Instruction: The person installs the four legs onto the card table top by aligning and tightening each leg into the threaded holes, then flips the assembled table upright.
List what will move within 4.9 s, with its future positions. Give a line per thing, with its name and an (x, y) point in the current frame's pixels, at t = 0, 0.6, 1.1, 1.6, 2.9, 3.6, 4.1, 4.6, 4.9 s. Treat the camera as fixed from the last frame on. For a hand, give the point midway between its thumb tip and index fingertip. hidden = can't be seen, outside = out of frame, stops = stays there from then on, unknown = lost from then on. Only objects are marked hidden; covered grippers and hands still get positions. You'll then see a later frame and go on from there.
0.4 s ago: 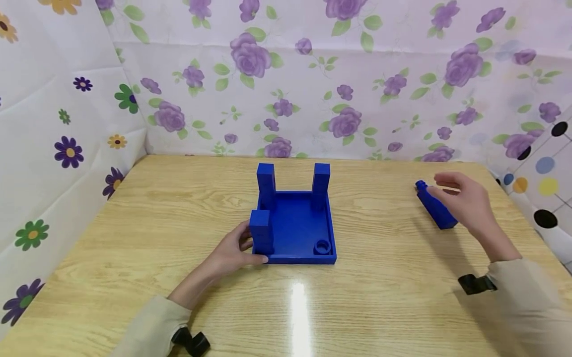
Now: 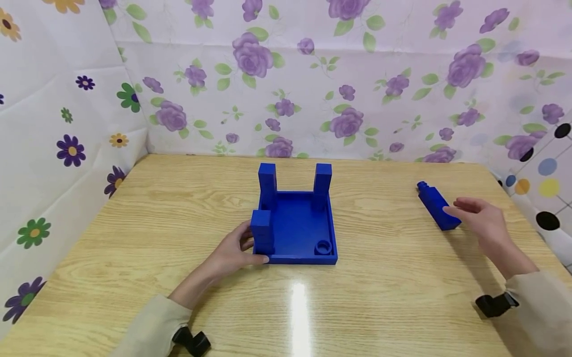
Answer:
blue threaded table leg: (439, 206) (437, 206) (430, 203) (410, 192) (356, 205) (328, 226) (327, 230) stops
right hand: (440, 202) (437, 213) (434, 207) (419, 194) (353, 189) (317, 212) (315, 218) (321, 215) (320, 217)

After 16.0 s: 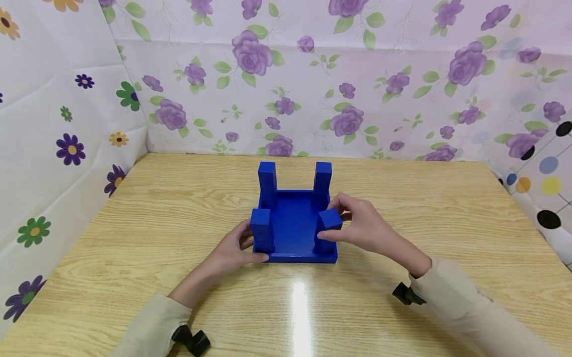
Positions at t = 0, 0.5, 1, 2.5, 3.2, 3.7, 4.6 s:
blue square table top: (295, 227) (295, 227) (295, 227) (295, 227) (297, 193) (294, 190) (296, 201)
blue threaded table leg: (327, 231) (327, 231) (328, 231) (328, 231) (332, 163) (328, 149) (323, 153)
blue threaded table leg: (263, 231) (263, 231) (263, 231) (263, 230) (257, 171) (263, 145) (267, 153)
left hand: (263, 236) (263, 236) (263, 235) (266, 241) (261, 199) (258, 181) (255, 185)
right hand: (320, 224) (318, 224) (318, 223) (318, 243) (331, 192) (323, 192) (324, 192)

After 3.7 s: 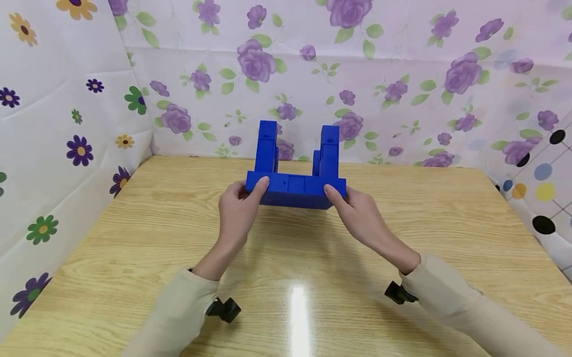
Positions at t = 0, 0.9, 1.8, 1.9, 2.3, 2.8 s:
blue square table top: (296, 191) (297, 202) (298, 201) (299, 192) (299, 157) (301, 172)
left hand: (261, 183) (258, 187) (260, 191) (259, 181) (254, 140) (260, 155)
right hand: (324, 194) (325, 194) (329, 194) (331, 187) (339, 149) (334, 158)

